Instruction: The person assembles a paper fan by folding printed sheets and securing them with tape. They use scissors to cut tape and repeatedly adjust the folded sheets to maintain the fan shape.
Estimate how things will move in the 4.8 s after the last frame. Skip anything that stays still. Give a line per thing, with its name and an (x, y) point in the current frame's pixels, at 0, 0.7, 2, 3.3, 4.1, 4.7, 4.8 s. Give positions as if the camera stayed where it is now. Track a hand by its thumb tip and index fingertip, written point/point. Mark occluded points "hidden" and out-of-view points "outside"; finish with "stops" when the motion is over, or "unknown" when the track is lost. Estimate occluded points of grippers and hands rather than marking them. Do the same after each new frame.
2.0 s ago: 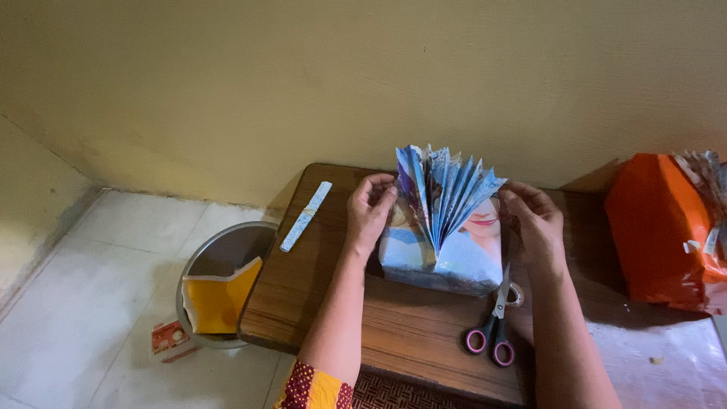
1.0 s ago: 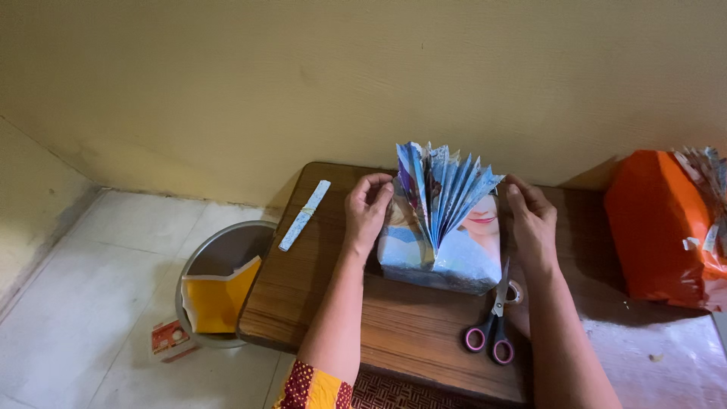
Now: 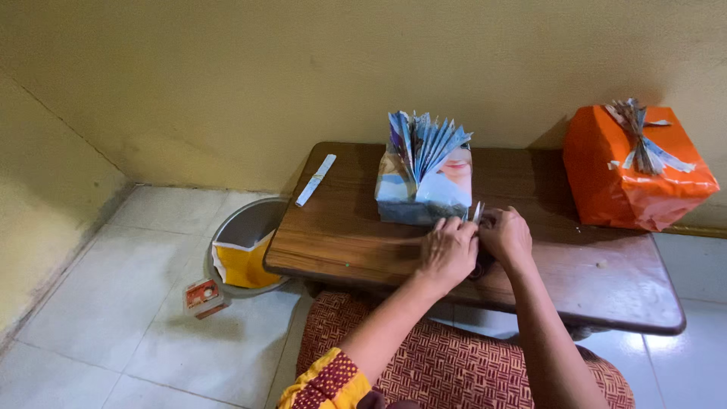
scissors with black and pink handles: (477, 231) (499, 231) (474, 222) hidden (440, 248) stops
small yellow tape roll: (487, 223) (499, 214) (513, 211) (466, 232) (459, 219) (463, 213) (463, 214)
left hand: (476, 237)/(473, 232) (487, 243)/(495, 227) (472, 251)/(456, 250) (438, 240)/(439, 238) (455, 215)/(460, 220) stops
right hand: (479, 225)/(483, 214) (500, 215)/(500, 208) (519, 210)/(521, 198) (472, 228)/(471, 218) (466, 217)/(470, 216) (472, 213)/(475, 208) (471, 212)/(475, 207)

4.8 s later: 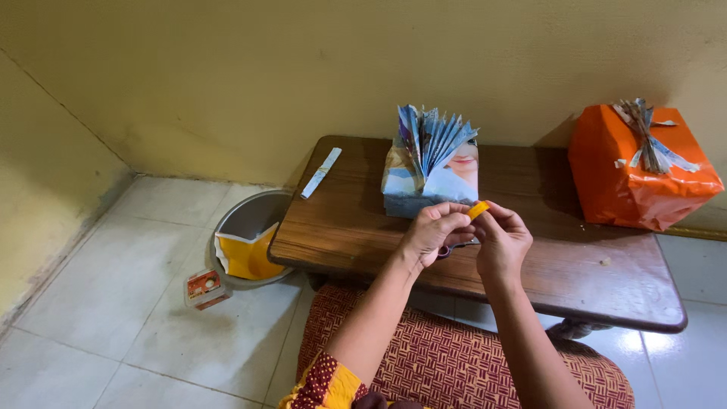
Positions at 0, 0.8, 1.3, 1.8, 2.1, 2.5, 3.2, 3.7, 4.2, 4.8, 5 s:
right hand: (483, 209)/(487, 203) (485, 206)/(488, 195) (479, 208)/(481, 198) (478, 208)/(482, 198) (480, 209)/(483, 197) (476, 206)/(476, 196) (472, 225)/(474, 204) (480, 225)/(479, 211) (478, 219)/(477, 204) stops

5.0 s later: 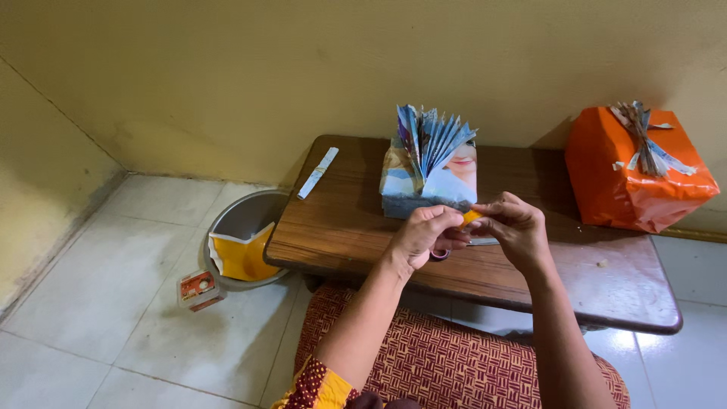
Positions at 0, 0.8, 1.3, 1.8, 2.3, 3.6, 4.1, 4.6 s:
small yellow tape roll: (470, 217) (477, 224) (474, 217) (474, 224) (472, 226) (476, 232) (471, 249) (473, 263)
left hand: (457, 215)/(464, 220) (465, 219)/(470, 214) (479, 229)/(472, 216) (469, 222)/(472, 210) (467, 212)/(462, 212) (464, 208)/(456, 208) (463, 206)/(455, 206) (456, 217)/(451, 215)
right hand: (475, 222)/(473, 208) (484, 215)/(479, 213) (482, 213)/(476, 209) (482, 215)/(475, 212) (477, 214)/(469, 218) (477, 228)/(471, 214) (468, 250)/(466, 216) (471, 268)/(454, 229)

